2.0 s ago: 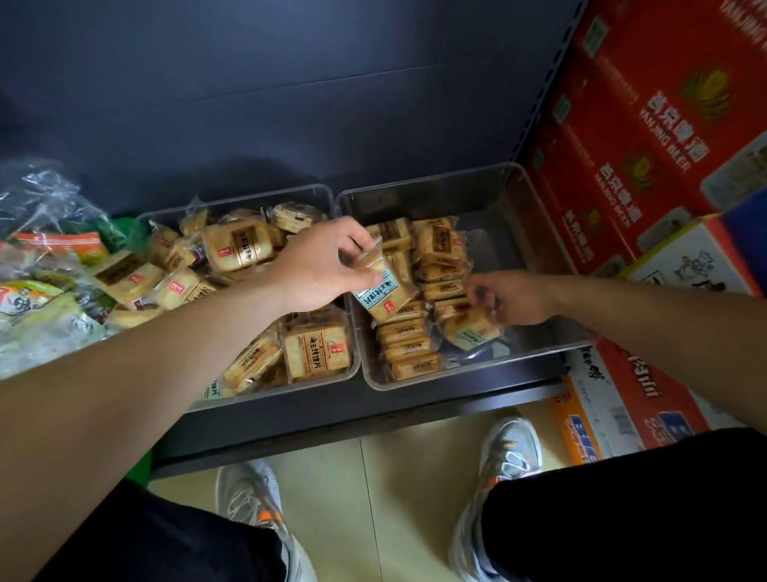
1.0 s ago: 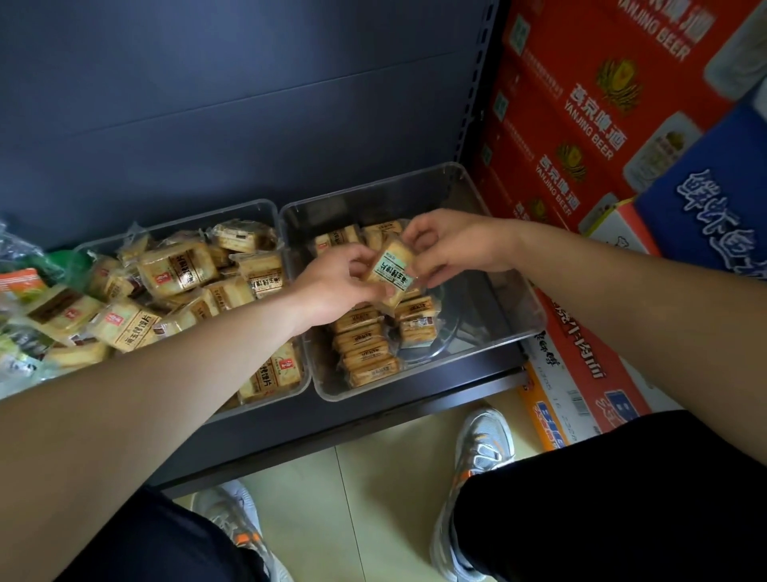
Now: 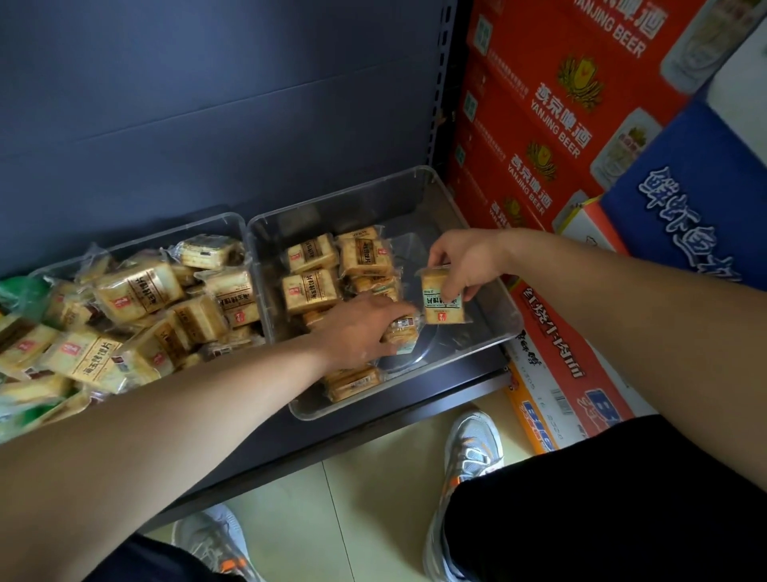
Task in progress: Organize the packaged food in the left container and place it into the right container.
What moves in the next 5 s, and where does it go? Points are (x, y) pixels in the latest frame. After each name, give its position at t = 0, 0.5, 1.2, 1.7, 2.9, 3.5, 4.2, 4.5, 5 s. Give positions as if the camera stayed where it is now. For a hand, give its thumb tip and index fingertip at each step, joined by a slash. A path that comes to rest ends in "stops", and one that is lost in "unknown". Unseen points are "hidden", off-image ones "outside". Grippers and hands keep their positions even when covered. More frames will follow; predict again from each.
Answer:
green-label cracker packet: (442, 296) (452, 300) (449, 335) (459, 342) hidden (400, 355) (394, 362) stops
green-label cracker packet: (404, 331) (394, 326) (399, 347) (391, 326) (404, 350) (386, 335) stops
left hand: (398, 347)/(415, 306) (393, 322)/(389, 289) (417, 335)/(419, 319) (409, 312)/(406, 287) (405, 349)/(407, 326) (367, 324)/(371, 314) (120, 378)/(112, 333) (95, 372)/(84, 321) (41, 410)/(7, 333)
right hand: (445, 302)/(429, 275) (451, 301)/(435, 278) (458, 335)/(430, 322) (456, 353)/(449, 333) (438, 313)/(446, 319) (403, 345)/(418, 335) (235, 325)/(260, 323) (198, 324)/(199, 304) (96, 383)/(56, 305)

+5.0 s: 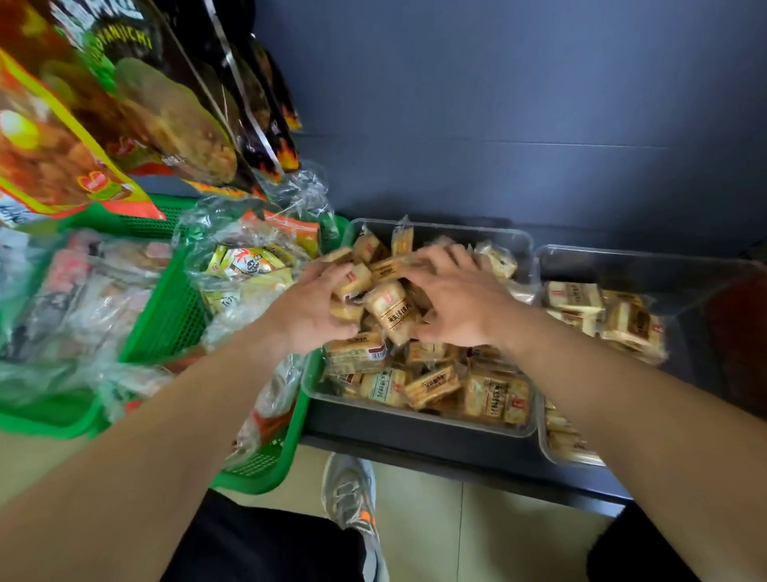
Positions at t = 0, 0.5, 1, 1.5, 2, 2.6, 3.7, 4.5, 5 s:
green-label cracker packet: (383, 385) (383, 385) (383, 385) (383, 385) (383, 385) (375, 383) (517, 294) (500, 293) (632, 282)
left hand: (358, 333)/(353, 264) (360, 349)/(363, 302) (365, 358)/(372, 333) (394, 294)/(388, 257) (329, 346)/(333, 327) (333, 355)/(337, 334) (460, 342)/(457, 284) (447, 342)/(456, 290) (493, 300)/(488, 266)
right hand: (404, 334)/(396, 260) (402, 342)/(376, 274) (419, 330)/(414, 297) (437, 333)/(424, 289) (384, 376)/(375, 360) (375, 393)/(372, 356) (520, 295)/(511, 270) (509, 298)/(501, 271) (640, 289)/(635, 271)

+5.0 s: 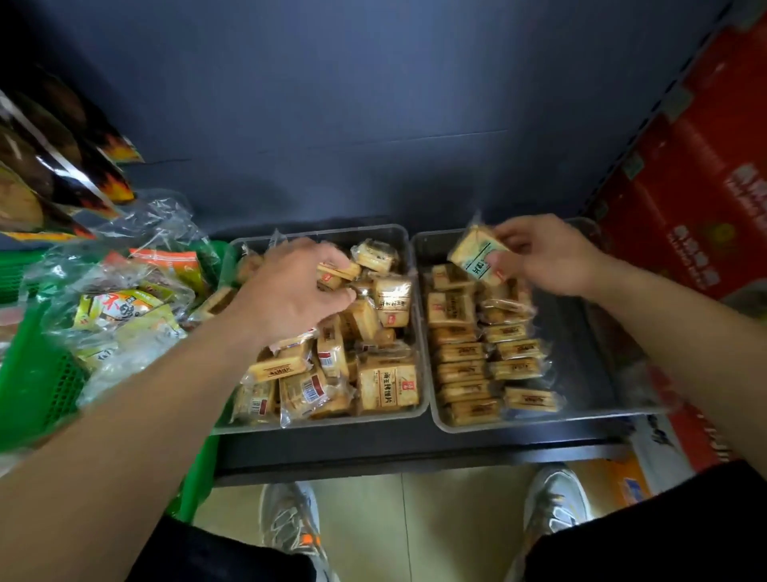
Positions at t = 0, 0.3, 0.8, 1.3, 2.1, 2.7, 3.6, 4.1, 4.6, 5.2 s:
green-label cracker packet: (479, 254) (551, 302) (550, 380) (541, 377) (542, 381) (524, 383) stops
left hand: (357, 295)/(350, 264) (460, 328)/(463, 307) (503, 386)/(507, 366) (517, 390)/(514, 377) (495, 358)/(499, 354) (490, 344)/(490, 344) (468, 355)/(457, 355) (468, 356)/(456, 355) (358, 312)/(360, 292) (315, 296)/(306, 270)
right hand: (486, 259)/(480, 244) (557, 311)/(555, 294) (556, 385)/(542, 366) (548, 383)/(537, 362) (546, 375)/(540, 369) (525, 383)/(541, 329) (512, 389)/(521, 317) (508, 386)/(514, 310) (411, 325)/(413, 300) (359, 271)/(366, 244)

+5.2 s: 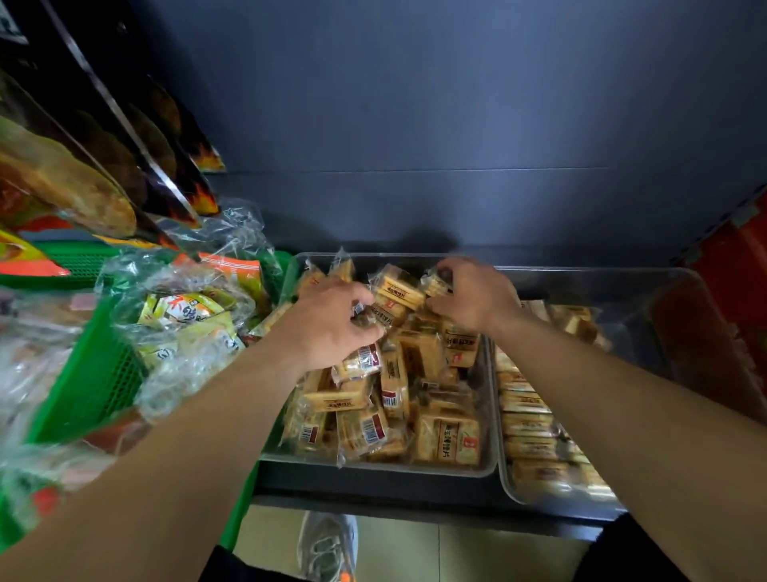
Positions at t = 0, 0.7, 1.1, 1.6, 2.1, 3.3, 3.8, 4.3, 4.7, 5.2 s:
green-label cracker packet: (436, 284) (482, 271) (484, 284) (496, 279) (520, 278) (515, 286) (514, 288) (507, 292) (519, 290) (533, 300)
brown-label cracker packet: (399, 289) (399, 289) (411, 287) (382, 254) (383, 272) stops
brown-label cracker packet: (461, 337) (461, 337) (461, 337) (461, 337) (465, 330) (459, 355) (445, 347) (454, 344) (455, 334) (436, 299)
left hand: (385, 328)/(375, 297) (384, 283)/(371, 254) (414, 295)/(395, 253) (373, 277)/(368, 244) (467, 337)/(462, 302) (465, 351)/(457, 342) (442, 367)/(453, 321) (453, 354)/(456, 316) (451, 349)/(444, 319) (442, 283)/(440, 265)
right hand: (426, 302)/(436, 273) (492, 259)/(491, 253) (494, 275)/(500, 258) (508, 270)/(513, 253) (532, 270)/(537, 251) (526, 278)/(528, 260) (524, 280)/(527, 262) (518, 284)/(517, 265) (528, 283)/(530, 265) (540, 292)/(543, 272)

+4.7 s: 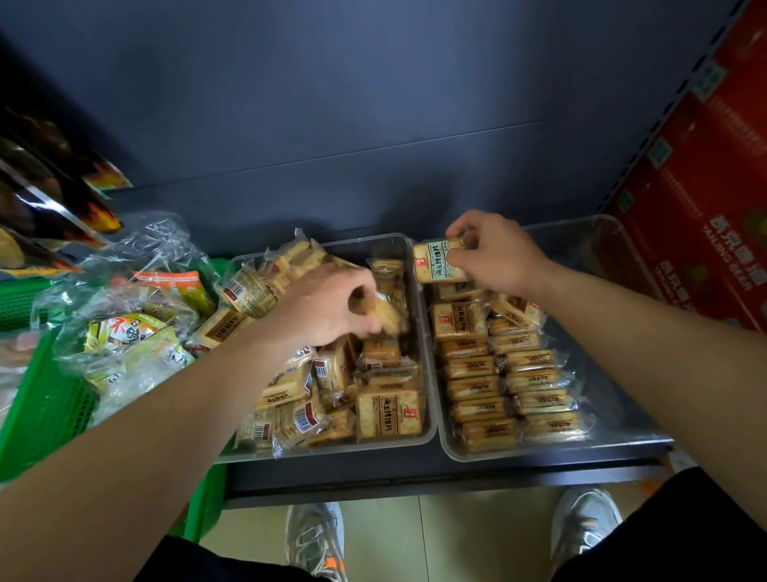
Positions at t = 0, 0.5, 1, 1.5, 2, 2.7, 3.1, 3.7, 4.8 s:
green-label cracker packet: (440, 260) (454, 267) (454, 267) (451, 271) (442, 279) (410, 345) (432, 342) (577, 292) (567, 274)
green-label cracker packet: hidden (383, 343) (383, 343) (389, 346) (364, 337) (361, 360) (365, 358) (432, 320) (456, 291)
brown-label cracker packet: (383, 312) (363, 281) (340, 255) stops
left hand: (382, 327)/(373, 300) (368, 265)/(364, 247) (395, 353)/(400, 326) (383, 362)/(381, 353) (341, 327)/(330, 330) (372, 358)/(342, 365) (366, 366)/(351, 322) (422, 313)/(417, 278) (447, 293)/(444, 263)
right hand: (445, 252)/(445, 234) (457, 259)/(458, 239) (457, 261)/(456, 240) (457, 267)/(452, 243) (456, 271)/(445, 250) (417, 336)/(396, 320) (449, 346)/(421, 315) (582, 312)/(579, 280) (591, 283)/(578, 270)

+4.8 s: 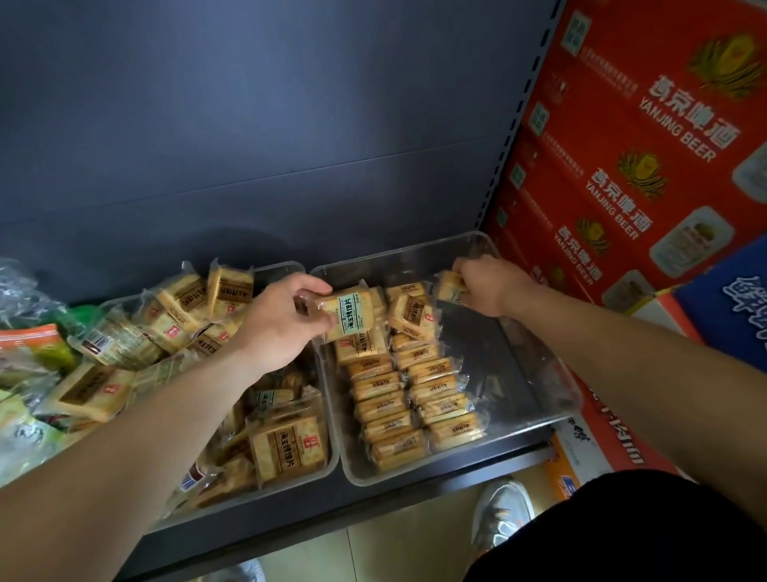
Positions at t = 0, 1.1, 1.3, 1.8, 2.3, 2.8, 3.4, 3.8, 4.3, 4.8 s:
green-label cracker packet: (452, 287) hidden hidden hidden (484, 296) stops
green-label cracker packet: (346, 314) (467, 288) (467, 290) (466, 307) (445, 287) (467, 292) (465, 270) (465, 284) (461, 280) (457, 285)
left hand: (337, 318)/(332, 289) (456, 290)/(459, 265) (459, 292)/(461, 269) (471, 317)/(459, 278) (448, 297)/(451, 266) (465, 313)/(465, 288) (465, 294)/(460, 255) (471, 312)/(456, 284) (455, 297)/(449, 279) (456, 314)/(442, 277)
right hand: (472, 293)/(461, 282) (527, 305)/(525, 298) (525, 307)/(521, 300) (478, 304)/(478, 277) (529, 295)/(524, 287) (523, 300)/(516, 294) (521, 298)/(516, 295) (519, 300)/(516, 296) (519, 299)/(516, 295) (513, 311)/(515, 300)

